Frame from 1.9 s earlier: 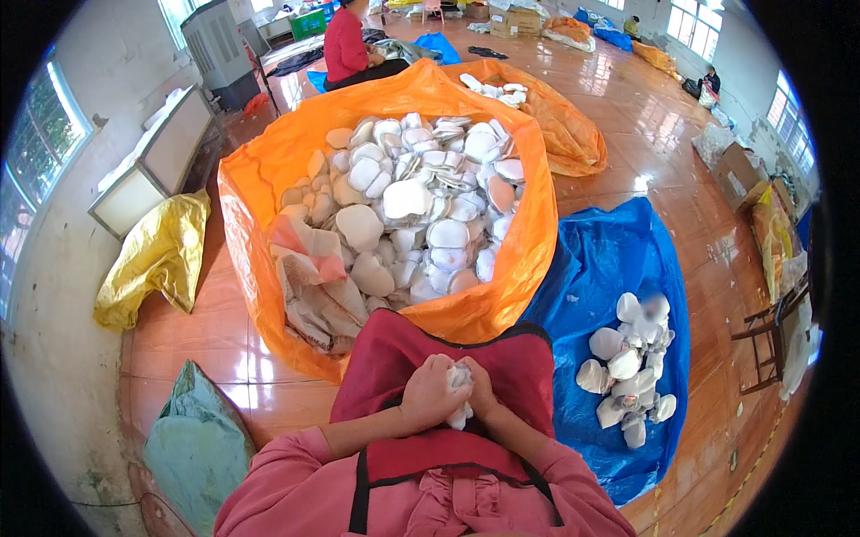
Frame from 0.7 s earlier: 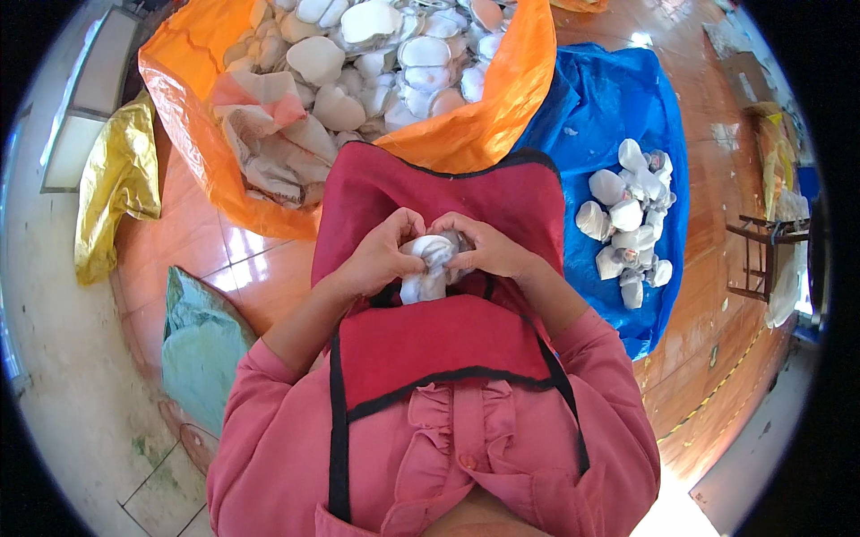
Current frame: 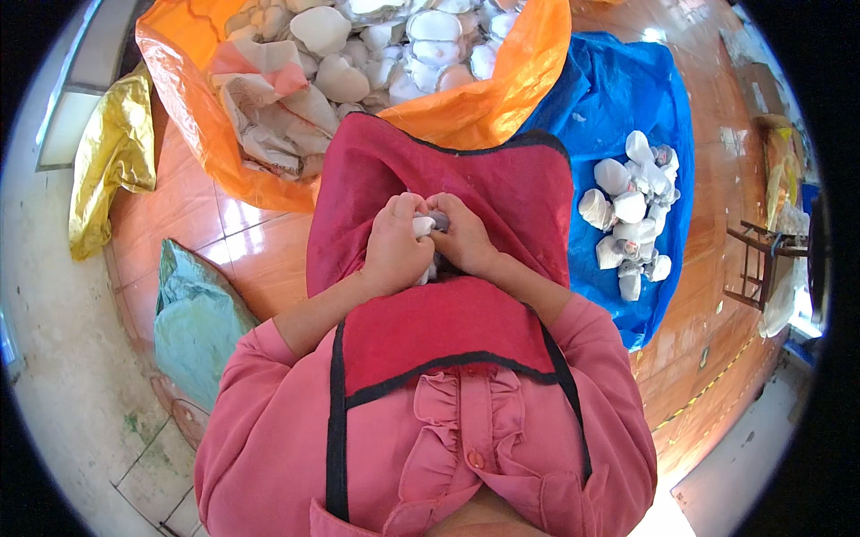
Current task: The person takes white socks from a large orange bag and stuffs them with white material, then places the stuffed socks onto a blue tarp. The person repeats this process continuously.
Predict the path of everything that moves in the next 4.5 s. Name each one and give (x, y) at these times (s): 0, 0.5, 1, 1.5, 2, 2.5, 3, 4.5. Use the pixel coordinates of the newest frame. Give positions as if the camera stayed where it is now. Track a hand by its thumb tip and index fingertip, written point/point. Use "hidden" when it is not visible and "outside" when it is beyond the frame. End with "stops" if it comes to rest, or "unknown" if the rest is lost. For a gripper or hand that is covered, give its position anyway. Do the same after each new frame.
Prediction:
grey and white fabric doll shell: (427, 234) (433, 241) (437, 243) (443, 227) (446, 203) (482, 204) (428, 194) (426, 217)
left hand: (421, 231)/(419, 209) (423, 243)/(424, 218) (424, 269)/(415, 249) (423, 229)/(415, 219) (425, 191)/(418, 183) (455, 227)/(451, 182) (415, 217)/(418, 175) (420, 199)/(415, 171)
right hand: (424, 232)/(427, 208) (430, 232)/(434, 205) (454, 263)/(433, 223) (449, 237)/(451, 197) (453, 215)/(458, 180) (498, 193)/(470, 179) (464, 217)/(464, 178) (435, 234)/(438, 209)

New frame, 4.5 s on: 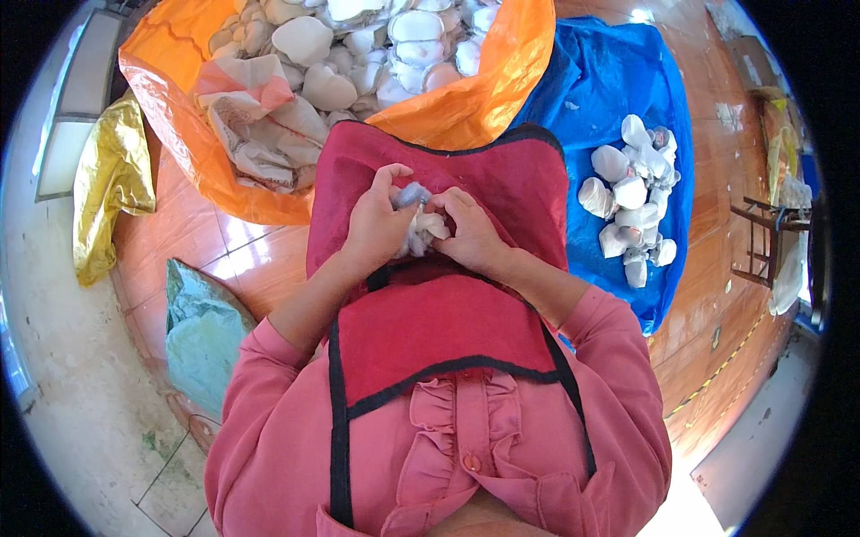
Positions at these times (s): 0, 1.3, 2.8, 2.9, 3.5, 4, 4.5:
grey and white fabric doll shell: (419, 222) (456, 224) (468, 213) (464, 203) (461, 228) (448, 222) (448, 217)
left hand: (412, 204)/(405, 176) (450, 209)/(450, 183) (466, 261)/(466, 198) (455, 250)/(451, 187) (447, 241)/(453, 185) (436, 245)/(435, 178) (421, 241)/(426, 186)
right hand: (430, 238)/(431, 212) (474, 195)/(486, 186) (474, 161)/(475, 161) (475, 170)/(471, 159) (457, 196)/(458, 180) (464, 204)/(475, 190) (486, 189)/(503, 190)

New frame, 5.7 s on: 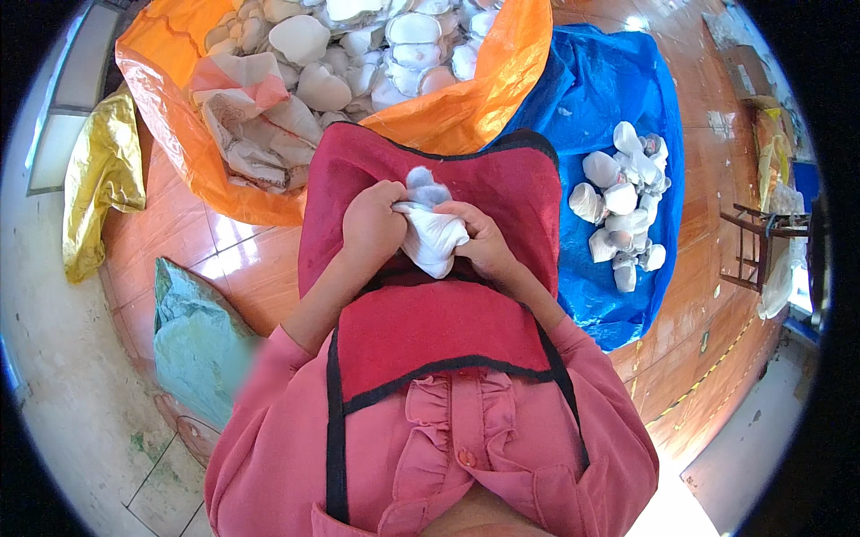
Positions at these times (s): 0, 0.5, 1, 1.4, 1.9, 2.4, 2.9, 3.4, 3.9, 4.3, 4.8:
grey and white fabric doll shell: (430, 226) (439, 215) (440, 216) (452, 223) (464, 229) (468, 248) (430, 224) (422, 238) (444, 218) (441, 216) (431, 228)
left hand: (394, 212)/(403, 204) (398, 213)/(411, 183) (412, 199)/(423, 185) (421, 213)/(425, 197) (448, 267)/(444, 232) (433, 281)/(448, 240) (396, 231)/(387, 194) (390, 231)/(393, 203) (389, 202)/(380, 186) (413, 206)/(409, 187) (405, 240)/(409, 224)
right hand: (450, 251)/(434, 210) (483, 208)/(473, 182) (460, 215)/(463, 184) (454, 176)/(459, 174) (450, 179)/(455, 181) (456, 201)/(448, 207) (459, 212)/(441, 201) (436, 224)/(430, 209) (470, 205)/(463, 196) (454, 223)/(446, 201) (448, 234)/(448, 218)

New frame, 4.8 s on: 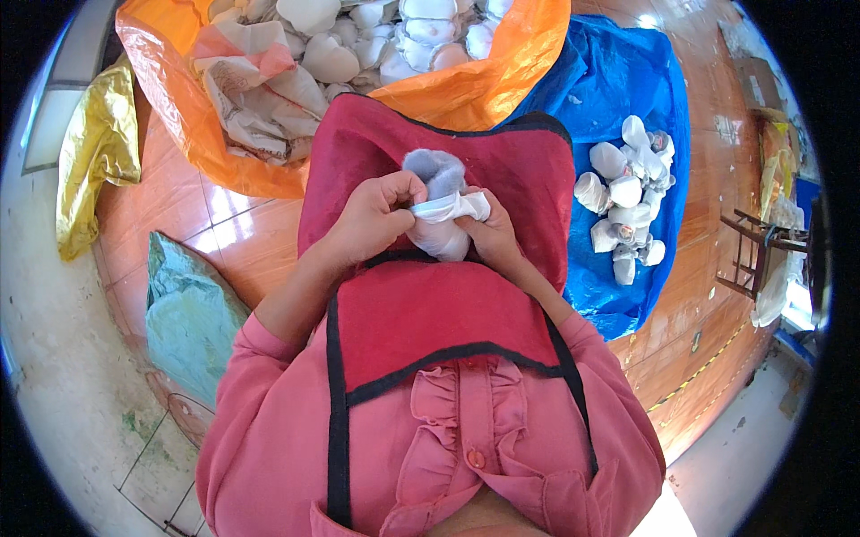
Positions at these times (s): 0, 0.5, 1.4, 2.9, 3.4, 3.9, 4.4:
grey and white fabric doll shell: (441, 205) (465, 184) (472, 201) (451, 216) (447, 168) (455, 174) (434, 171)
left hand: (415, 216)/(420, 199) (424, 199)/(414, 177) (431, 239)/(435, 230) (429, 218)/(426, 212) (409, 150)/(408, 156) (433, 176)/(437, 178) (423, 215)/(428, 209)
right hand: (457, 212)/(457, 196) (481, 206)/(474, 175) (478, 195)/(449, 182) (467, 189)/(471, 186) (507, 150)/(476, 150) (478, 200)/(474, 161) (482, 199)/(469, 181)

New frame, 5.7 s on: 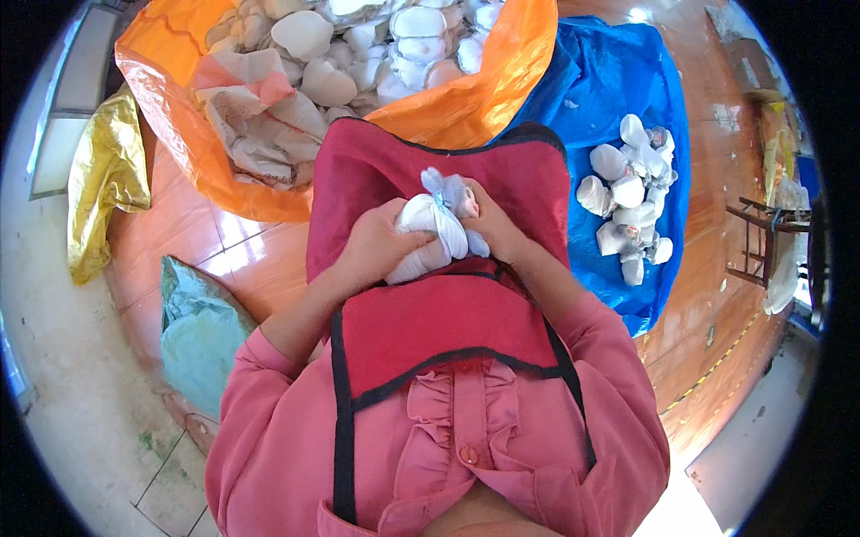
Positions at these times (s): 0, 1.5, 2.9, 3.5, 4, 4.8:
grey and white fabric doll shell: (438, 226) (439, 218) (441, 226) (444, 224) (442, 228) (427, 210)
left hand: (430, 237)/(414, 218) (441, 222)/(430, 201) (426, 256)/(424, 244) (426, 254)/(441, 233) (425, 256)/(442, 245) (406, 218)/(414, 196)
right hand: (447, 220)/(449, 184) (453, 254)/(429, 221) (410, 251)/(397, 236) (414, 242)/(400, 224) (409, 233)/(395, 212) (415, 219)/(438, 175)

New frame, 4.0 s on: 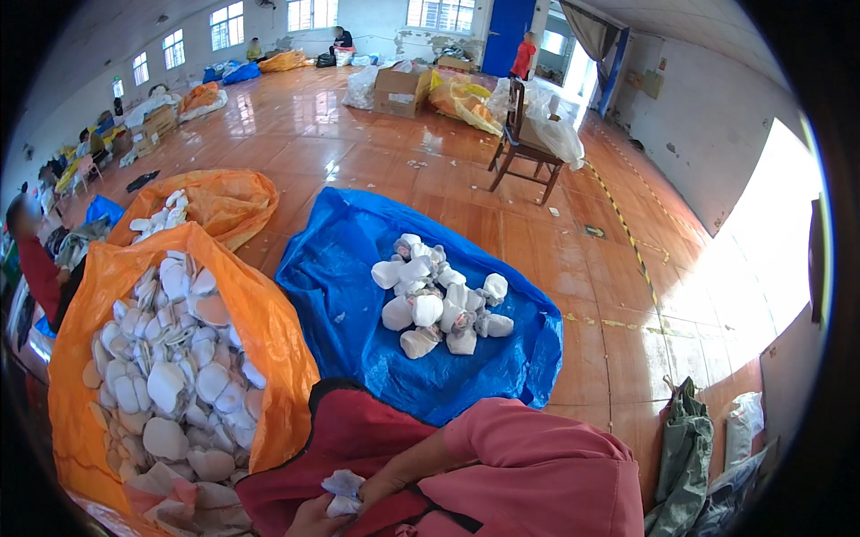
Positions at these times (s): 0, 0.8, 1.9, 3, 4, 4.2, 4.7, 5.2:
grey and white fabric doll shell: (344, 491) (334, 487) (339, 484) (338, 484) (332, 477) (335, 479) (338, 473) (344, 473)
left hand: (350, 515)/(354, 500) (324, 506)/(317, 490) (336, 491)/(335, 487) (332, 494)/(328, 486) (322, 491)/(319, 487) (328, 491)/(324, 485) (338, 486)/(323, 474) (342, 489)/(337, 484)
right hand: (333, 512)/(319, 507) (337, 497)/(320, 461) (347, 509)/(326, 504) (354, 505)/(332, 500) (348, 487)/(333, 487) (348, 485)/(334, 487) (347, 470)/(336, 481) (351, 471)/(340, 480)

